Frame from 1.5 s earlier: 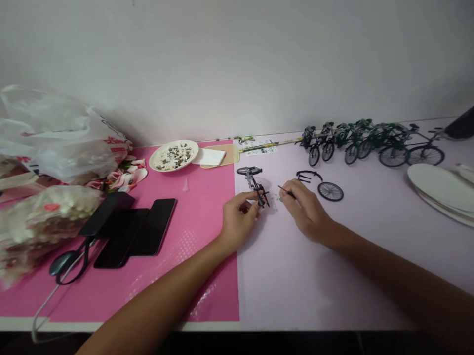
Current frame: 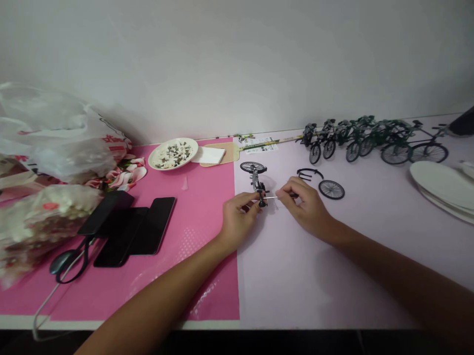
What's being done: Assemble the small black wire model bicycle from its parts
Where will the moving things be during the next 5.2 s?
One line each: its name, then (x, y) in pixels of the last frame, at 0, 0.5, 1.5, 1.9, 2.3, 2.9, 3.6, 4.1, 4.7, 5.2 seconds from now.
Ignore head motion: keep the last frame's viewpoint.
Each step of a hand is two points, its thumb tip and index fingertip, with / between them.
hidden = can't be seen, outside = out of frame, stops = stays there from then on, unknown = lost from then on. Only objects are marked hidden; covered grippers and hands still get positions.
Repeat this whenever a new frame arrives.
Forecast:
black model bicycle frame: (258, 184) (256, 183) (257, 186) (250, 182) (248, 183) (246, 180) (248, 181) stops
left hand: (261, 201)/(266, 196) (259, 200)/(265, 194) (263, 199)/(264, 192) (262, 193)/(259, 189) (259, 190)/(256, 189) (256, 188)/(251, 184) (255, 189)/(252, 183) (257, 190)/(254, 185) (257, 191)/(253, 187) (257, 192)/(254, 190)
right hand: (278, 192)/(286, 202) (275, 195)/(285, 202) (280, 191)/(283, 194) (277, 189)/(281, 190) (289, 178)/(286, 177) (309, 172)/(308, 176) (301, 175)/(301, 177) (318, 170)/(318, 174) (318, 196)/(325, 183) (305, 183)/(301, 180)

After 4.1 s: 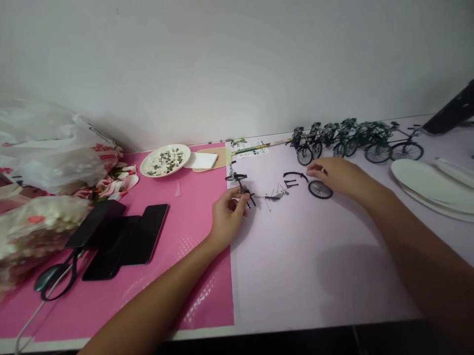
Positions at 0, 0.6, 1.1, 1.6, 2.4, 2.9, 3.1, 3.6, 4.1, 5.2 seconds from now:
curved black mudguard: (296, 174) (296, 174) (296, 174) (296, 174) (293, 174) (294, 170) (288, 173) (270, 181) (272, 176) (281, 182)
right hand: (307, 172)/(308, 175) (309, 196)/(316, 184) (296, 184)/(293, 182) (292, 185)/(287, 188) (295, 178)/(295, 180) (294, 175)/(293, 179) (290, 175)/(287, 176) (274, 187)/(274, 182) (281, 181)/(281, 175) (294, 181)/(291, 176)

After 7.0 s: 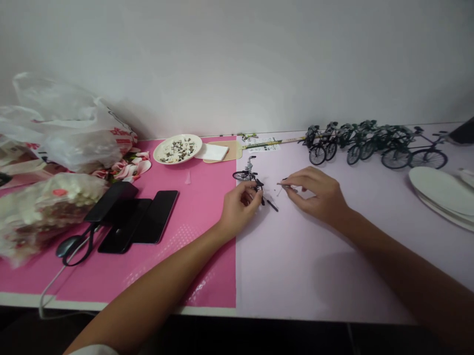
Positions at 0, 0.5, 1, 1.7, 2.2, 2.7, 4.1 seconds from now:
left hand: (261, 193)/(258, 186) (265, 196)/(263, 191) (266, 197)/(263, 193) (264, 198)/(263, 193) (262, 196)/(262, 192) (259, 193)/(259, 189) (259, 183)/(255, 188)
right hand: (287, 187)/(281, 188) (278, 197)/(271, 197) (277, 196)/(270, 198) (272, 197)/(268, 199) (295, 180)/(295, 183) (294, 179)/(294, 178) (284, 186)/(284, 182)

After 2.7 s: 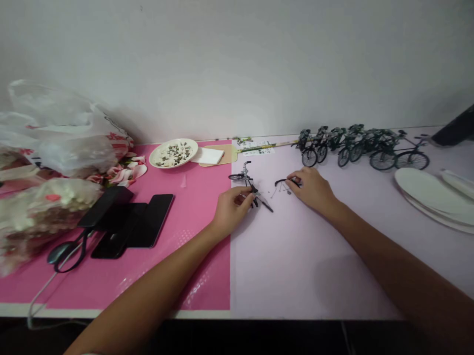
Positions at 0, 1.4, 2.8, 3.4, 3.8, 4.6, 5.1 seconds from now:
curved black mudguard: (285, 179) (283, 183) (260, 196) (258, 197) (259, 200) (268, 202) (268, 201)
left hand: (253, 195)/(253, 191) (252, 186)/(249, 191) (255, 184)/(253, 192) (253, 183)/(249, 188) (251, 183)/(244, 185) (254, 188)/(250, 190) (255, 188)/(251, 191)
right hand: (288, 181)/(288, 181) (277, 188)/(277, 185) (261, 201)/(261, 203) (260, 201)/(260, 205) (259, 203)/(257, 205) (268, 208)/(265, 199) (267, 201)/(265, 195)

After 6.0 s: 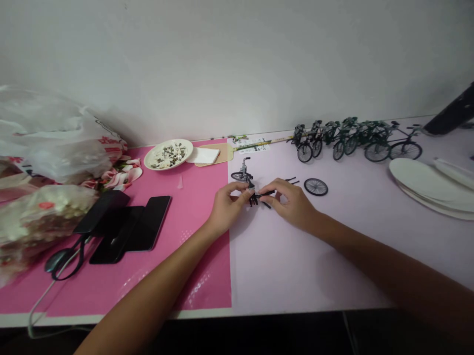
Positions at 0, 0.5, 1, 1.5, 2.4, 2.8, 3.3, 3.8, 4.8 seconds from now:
small black-handled screwdriver: (266, 204) (266, 204) (266, 204) (266, 204) (266, 204) (266, 204) (266, 204) (265, 199) (266, 188)
curved black mudguard: (265, 193) (267, 194) (269, 196) (259, 199) (255, 196) (252, 194) (247, 189) (247, 187) hidden
left hand: (254, 190)/(252, 191) (256, 188)/(251, 191) (259, 190)/(253, 192) (257, 190)/(247, 192) (249, 187)/(251, 185) (248, 189)/(249, 186) (243, 181)/(242, 180) (242, 181)/(241, 180) (250, 190)/(253, 189)
right hand: (261, 197)/(259, 195) (262, 195)/(258, 194) (264, 194)/(262, 199) (256, 203)/(252, 199) (254, 210)/(251, 191) (254, 211)/(247, 195) (264, 194)/(269, 194) (261, 198)/(264, 202) (267, 191)/(258, 189)

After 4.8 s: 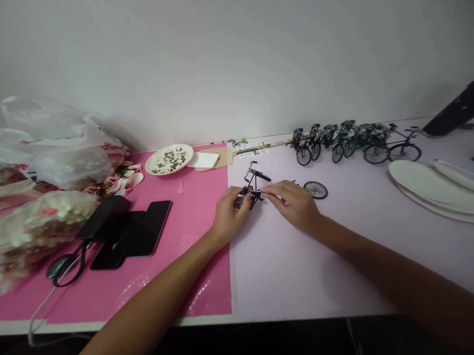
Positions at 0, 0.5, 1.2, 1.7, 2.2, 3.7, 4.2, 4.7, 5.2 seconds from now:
black model bicycle frame: (253, 184) (253, 185) (250, 186) (254, 187) (253, 187) (252, 185) (250, 185) (246, 177) (249, 178)
left hand: (250, 194)/(253, 193) (250, 194)/(253, 193) (250, 194)/(251, 192) (255, 200)/(256, 197) (253, 198)/(253, 195) (251, 199)/(254, 195) (250, 200)/(254, 193) (245, 189)/(243, 184) (247, 187)/(244, 182)
right hand: (266, 195)/(258, 193) (266, 196)/(257, 194) (269, 197)/(255, 197) (264, 197)/(273, 206) (263, 199)/(265, 200) (261, 198)/(260, 199) (261, 200)/(265, 210) (285, 171)/(285, 176) (286, 173)/(284, 176)

